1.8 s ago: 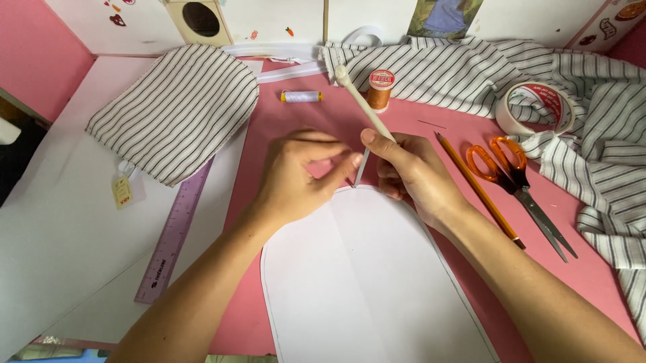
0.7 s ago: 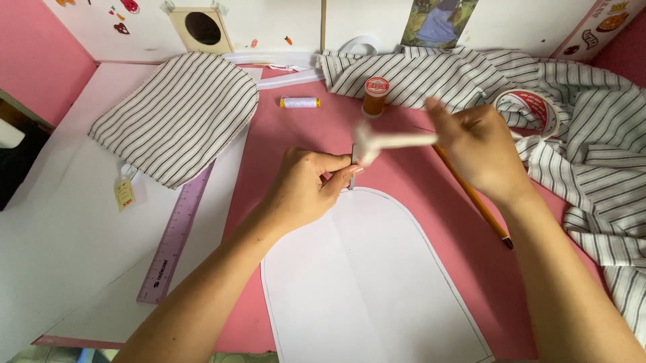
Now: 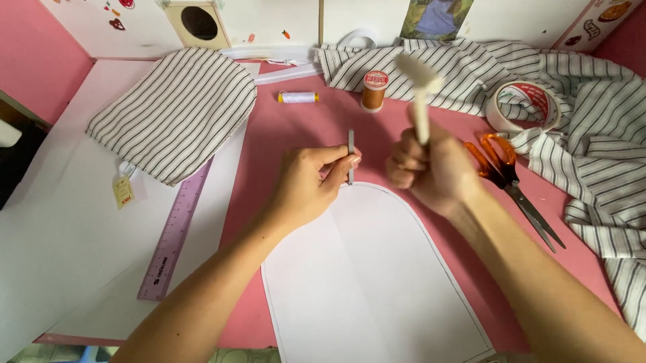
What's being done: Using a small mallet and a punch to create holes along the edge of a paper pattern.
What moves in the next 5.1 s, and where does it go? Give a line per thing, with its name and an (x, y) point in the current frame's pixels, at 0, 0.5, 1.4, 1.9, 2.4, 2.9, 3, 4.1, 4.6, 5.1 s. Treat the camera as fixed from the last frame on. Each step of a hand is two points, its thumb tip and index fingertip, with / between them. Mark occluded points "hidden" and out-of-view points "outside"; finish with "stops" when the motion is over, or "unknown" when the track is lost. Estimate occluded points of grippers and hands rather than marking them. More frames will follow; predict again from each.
small white mallet: (421, 113) (384, 135) (392, 128) (388, 127) (408, 125) (443, 95) (400, 116) (383, 133) (457, 80) (421, 112)
thin metal punch: (351, 156) (334, 146) (347, 156) (351, 158) (350, 158) (349, 159) (346, 155) (350, 158) stops
left hand: (352, 158)/(359, 168) (338, 146)/(341, 137) (348, 157)/(361, 150) (351, 154)/(358, 166) (347, 160)/(353, 174) (346, 161)/(352, 176) (347, 155)/(352, 173) (350, 155)/(351, 173) (344, 162)/(348, 175) (348, 164)/(353, 175)
right hand: (410, 105)/(421, 156) (396, 123)/(406, 173) (402, 121)/(408, 170) (401, 123)/(408, 170) (418, 106)/(444, 150) (427, 98)/(438, 145) (399, 126)/(413, 166) (397, 124)/(405, 174) (438, 94)/(449, 149) (431, 102)/(445, 154)

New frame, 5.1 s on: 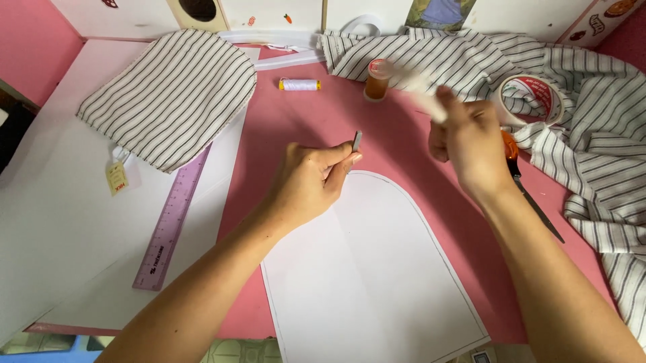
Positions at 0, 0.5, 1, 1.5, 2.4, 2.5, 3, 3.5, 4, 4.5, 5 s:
small white mallet: (428, 101) (379, 121) (379, 123) (378, 125) (450, 101) (388, 118) (391, 114) (393, 111) (396, 106) (397, 125) (423, 102)
thin metal punch: (355, 149) (335, 135) (350, 144) (352, 147) (347, 145) (339, 141) (337, 138) (344, 143) (347, 146) (350, 150) (343, 150)
left hand: (351, 153)/(356, 164) (338, 138)/(345, 131) (352, 143)/(357, 157) (354, 146)/(350, 167) (347, 149)/(357, 157) (339, 145)/(350, 149) (338, 142)/(342, 133) (343, 146)/(354, 144) (346, 145)/(350, 160) (343, 151)/(347, 165) (342, 152)/(346, 167)
right hand: (439, 90)/(451, 144) (399, 116)/(405, 163) (399, 114)/(405, 165) (398, 114)/(403, 164) (421, 111)/(424, 162) (397, 121)/(407, 166) (399, 118)/(407, 165) (401, 119)/(406, 164) (408, 112)/(414, 158) (431, 98)/(450, 150) (444, 89)/(446, 146)

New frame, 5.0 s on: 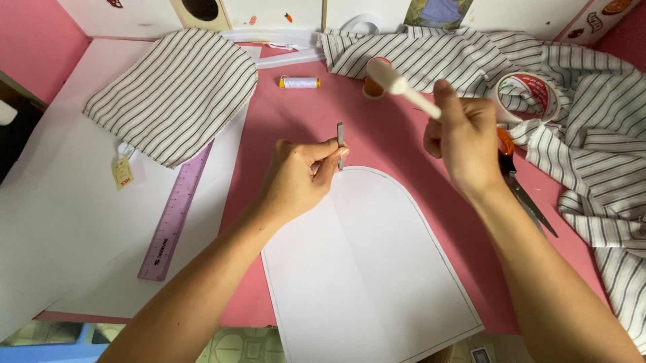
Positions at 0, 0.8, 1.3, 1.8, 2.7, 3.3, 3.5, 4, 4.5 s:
small white mallet: (418, 99) (361, 127) (364, 127) (396, 101) (364, 127) (367, 125) (367, 125) (368, 124) (395, 98)
thin metal punch: (340, 146) (334, 141) (343, 142) (345, 143) (331, 137) (339, 139) (339, 140) (340, 142) (341, 145)
left hand: (339, 148)/(343, 162) (335, 141)/(340, 132) (344, 141)/(352, 152) (341, 148)/(343, 164) (332, 139)/(341, 143) (336, 141)/(338, 163) (335, 143)/(341, 157) (337, 146)/(335, 162) (336, 151)/(343, 156)
right hand: (439, 86)/(440, 142) (392, 115)/(393, 164) (393, 114)/(395, 164) (416, 92)/(416, 147) (388, 119)/(394, 165) (392, 115)/(396, 165) (392, 114)/(397, 163) (392, 115)/(397, 164) (418, 97)/(419, 141)

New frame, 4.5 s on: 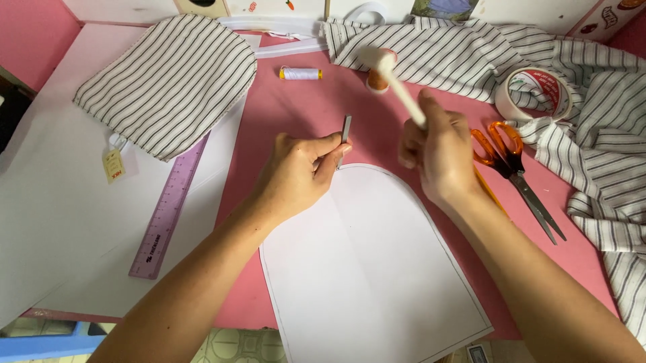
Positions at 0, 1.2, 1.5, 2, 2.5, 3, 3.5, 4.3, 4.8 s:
small white mallet: (402, 93) (370, 93) (366, 110) (374, 115) (372, 115) (444, 65) (433, 99) (381, 115) (384, 113)
thin metal punch: (343, 141) (348, 135) (362, 146) (367, 142) (364, 143) (365, 143) (363, 144) (348, 130) (365, 141)
left hand: (338, 147)/(345, 153) (352, 139)/(360, 147) (362, 150)/(370, 159) (372, 144)/(378, 157) (365, 149)/(369, 156) (363, 150)/(366, 152) (362, 149)/(372, 155) (350, 134)/(357, 131) (357, 142)/(361, 154)
right hand: (426, 91)/(426, 139) (390, 103)/(387, 141) (376, 127)/(388, 152) (389, 143)/(396, 148) (389, 143)/(396, 150) (498, 49)/(481, 107) (443, 78)/(466, 129) (406, 103)/(407, 155) (406, 103)/(406, 156)

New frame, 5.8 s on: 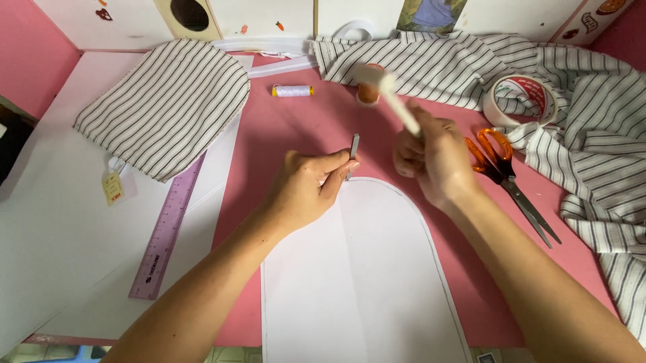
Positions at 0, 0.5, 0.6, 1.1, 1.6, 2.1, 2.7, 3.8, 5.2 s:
small white mallet: (398, 106) (426, 105) (402, 114) (401, 111) (392, 114) (392, 113) (382, 131) (370, 131) (375, 131)
thin metal punch: (352, 156) (351, 157) (354, 155) (338, 142) (349, 150) (350, 153) (349, 158) (346, 151) (339, 151)
left hand: (349, 162)/(355, 170) (349, 164)/(362, 164) (349, 163)/(360, 160) (338, 147)/(349, 145) (347, 151)/(350, 168) (346, 158)/(351, 169) (344, 162)/(351, 170) (344, 154)/(343, 172) (340, 154)/(341, 172)
right hand: (410, 98)/(421, 149) (453, 84)/(459, 133) (435, 93)/(443, 138) (402, 124)/(407, 162) (397, 118)/(405, 161) (403, 109)/(411, 154) (420, 111)/(441, 156) (387, 121)/(397, 166) (390, 120)/(400, 166)

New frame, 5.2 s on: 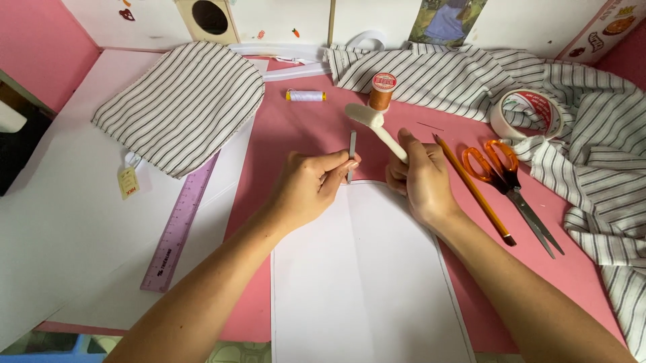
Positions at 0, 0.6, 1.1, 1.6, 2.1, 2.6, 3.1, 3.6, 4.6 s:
small white mallet: (387, 138) (384, 138) (468, 111) (381, 138) (378, 141) (378, 139) (397, 137) (376, 144) (379, 143)
thin metal punch: (351, 156) (357, 161) (356, 163) (344, 150) (349, 159) (352, 159) (352, 162) (338, 150) (350, 162)
left hand: (351, 159)/(352, 176) (349, 165)/(350, 181) (350, 168)/(349, 184) (344, 157)/(353, 158) (349, 156)/(353, 172) (347, 165)/(358, 169) (350, 169)/(359, 168) (339, 158)/(349, 151) (348, 164)/(353, 177)
right hand: (401, 128)/(410, 173) (400, 127)/(409, 173) (467, 98)/(465, 145) (402, 129)/(411, 171) (397, 130)/(407, 173) (399, 130)/(408, 174) (427, 118)/(439, 166) (392, 133)/(406, 174) (394, 132)/(406, 176)

